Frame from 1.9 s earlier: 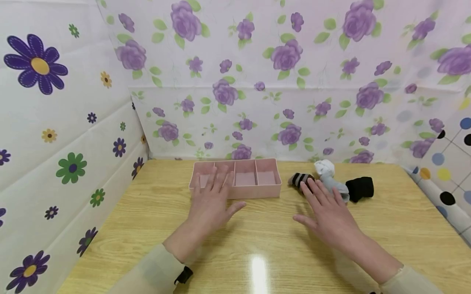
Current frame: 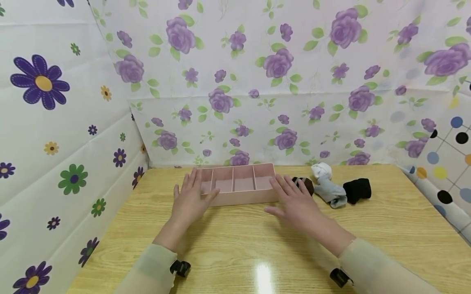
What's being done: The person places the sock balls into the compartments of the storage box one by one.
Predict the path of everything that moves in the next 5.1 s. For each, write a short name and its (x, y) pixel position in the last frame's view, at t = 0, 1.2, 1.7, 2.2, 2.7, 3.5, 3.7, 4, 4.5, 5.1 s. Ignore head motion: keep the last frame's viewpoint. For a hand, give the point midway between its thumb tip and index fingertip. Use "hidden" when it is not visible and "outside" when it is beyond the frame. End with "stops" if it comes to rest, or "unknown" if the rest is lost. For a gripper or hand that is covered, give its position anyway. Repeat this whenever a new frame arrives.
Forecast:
pink four-compartment storage box: (233, 185) (233, 185) (235, 185) (240, 185) (247, 186) (260, 187) stops
right hand: (266, 192) (264, 194) (266, 194) (271, 196) (278, 196) (290, 198) unknown

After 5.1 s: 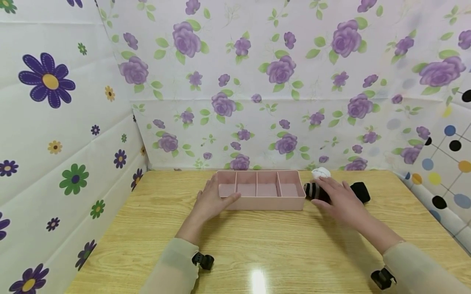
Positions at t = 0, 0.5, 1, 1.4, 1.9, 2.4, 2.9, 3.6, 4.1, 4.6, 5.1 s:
dark striped sock ball: (315, 192) (317, 195) (316, 199) (316, 198) (318, 190) (311, 178) (287, 174) (255, 174) (242, 175) (238, 176) (236, 176)
right hand: (308, 189) (311, 197) (310, 195) (307, 196) (312, 188) (306, 177) (283, 173) (249, 174) (237, 174) (234, 175) (232, 173)

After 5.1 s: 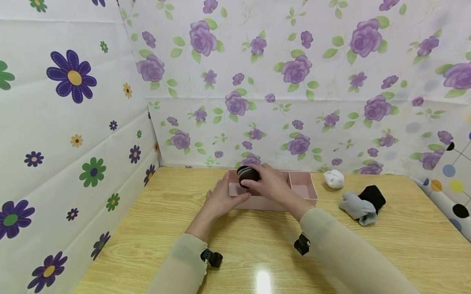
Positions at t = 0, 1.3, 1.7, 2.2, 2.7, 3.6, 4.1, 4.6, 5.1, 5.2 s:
dark striped sock ball: (248, 176) (236, 187) stops
right hand: (243, 172) (263, 170) (280, 168) (306, 164) (322, 165) (330, 170) (325, 175) (323, 176) (323, 172) (324, 171)

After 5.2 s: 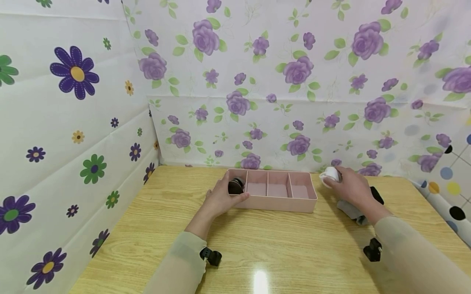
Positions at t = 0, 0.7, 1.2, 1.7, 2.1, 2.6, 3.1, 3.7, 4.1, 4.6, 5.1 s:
white sock ball: (330, 176) (323, 170) (312, 170) (299, 170) (286, 172) (270, 174) (262, 179) (258, 181) (257, 182) (257, 190) (257, 190)
right hand: (323, 172) (315, 168) (306, 166) (294, 168) (281, 169) (265, 173) (256, 176) (254, 177) (253, 177) (257, 176) (269, 176)

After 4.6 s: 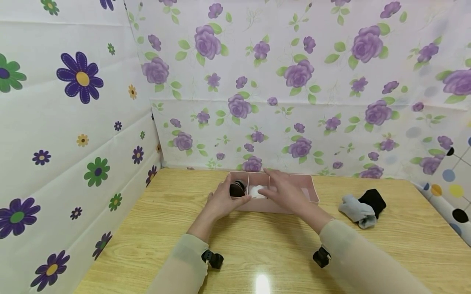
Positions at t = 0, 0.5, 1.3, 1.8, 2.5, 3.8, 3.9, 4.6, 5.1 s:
right hand: (258, 178) (270, 178) (299, 181) (322, 186) (345, 196) (348, 211) (348, 211) (345, 208) (342, 207)

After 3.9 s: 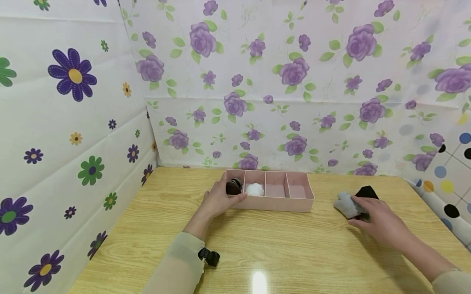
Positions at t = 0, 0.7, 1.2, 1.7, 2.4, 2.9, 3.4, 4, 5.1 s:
light gray sock ball: (349, 206) (347, 209) (347, 210) (347, 211) (345, 207) (344, 197) (332, 189) (308, 182) (280, 183)
right hand: (343, 208) (340, 205) (337, 204) (337, 204) (338, 200) (337, 190) (325, 182) (303, 175) (277, 175)

